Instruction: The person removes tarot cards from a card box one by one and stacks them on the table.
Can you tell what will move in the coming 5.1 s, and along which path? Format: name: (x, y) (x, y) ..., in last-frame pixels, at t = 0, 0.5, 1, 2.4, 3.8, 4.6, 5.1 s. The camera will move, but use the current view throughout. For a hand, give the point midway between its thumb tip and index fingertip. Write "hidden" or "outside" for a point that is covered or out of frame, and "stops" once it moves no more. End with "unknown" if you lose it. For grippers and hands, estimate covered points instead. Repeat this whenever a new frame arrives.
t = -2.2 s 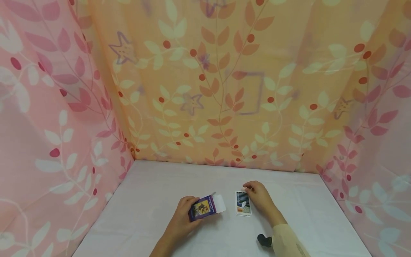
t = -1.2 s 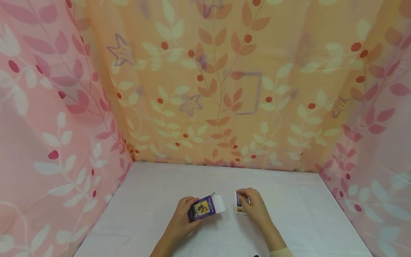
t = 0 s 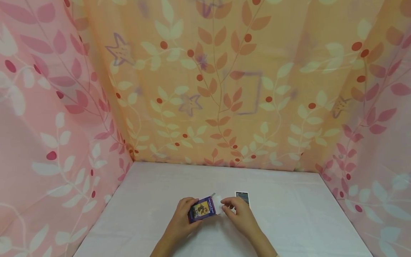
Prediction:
right hand: (221, 207) (219, 210) (217, 211) (216, 212) (224, 205) (229, 201) (233, 199)

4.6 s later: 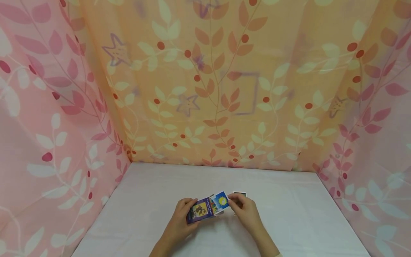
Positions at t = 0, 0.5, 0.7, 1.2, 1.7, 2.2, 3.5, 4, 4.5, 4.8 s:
tarot card with yellow moon on blue sky: (219, 203) (221, 202) (223, 201) (227, 199) (232, 197) (239, 195) (240, 200) stops
right hand: (227, 201) (231, 199) (233, 198) (239, 194) (244, 190) (247, 185) (242, 188) (242, 190) stops

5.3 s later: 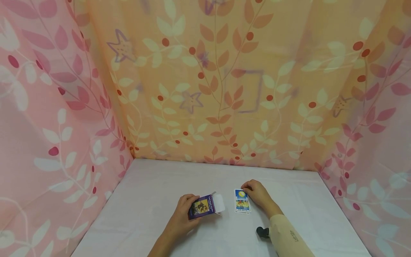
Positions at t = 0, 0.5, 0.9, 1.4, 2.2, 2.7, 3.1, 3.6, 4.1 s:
right hand: (242, 190) (242, 189) (241, 190) (238, 192) (230, 198) (225, 202) (221, 205) (217, 208) (216, 209)

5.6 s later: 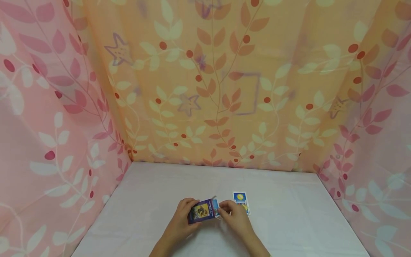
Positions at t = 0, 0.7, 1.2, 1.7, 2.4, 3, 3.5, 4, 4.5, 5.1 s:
tarot card with pale figure on light blue: (215, 207) (217, 205) (219, 203) (222, 202) (227, 202) (233, 202) (238, 202) (240, 203) stops
right hand: (217, 210) (221, 206) (227, 203) (231, 200) (237, 196) (242, 193) stops

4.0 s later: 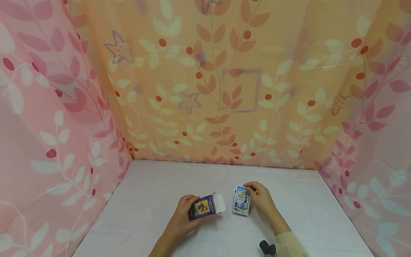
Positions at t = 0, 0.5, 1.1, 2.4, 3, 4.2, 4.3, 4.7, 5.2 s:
right hand: (245, 188) (245, 188) (244, 188) (243, 190) (243, 190) (236, 194) (235, 195) (230, 198) (224, 202)

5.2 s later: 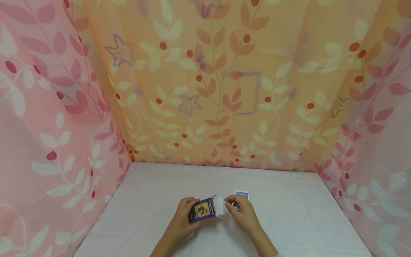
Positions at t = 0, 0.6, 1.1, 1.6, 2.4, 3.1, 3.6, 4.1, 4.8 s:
tarot card with red figure and green field: hidden hidden hidden hidden (217, 207) (219, 205) (221, 203) (224, 201) (230, 200)
right hand: (224, 204) (220, 207) (216, 210) (215, 212) (218, 208) (224, 205) (228, 202) (234, 198) (242, 194)

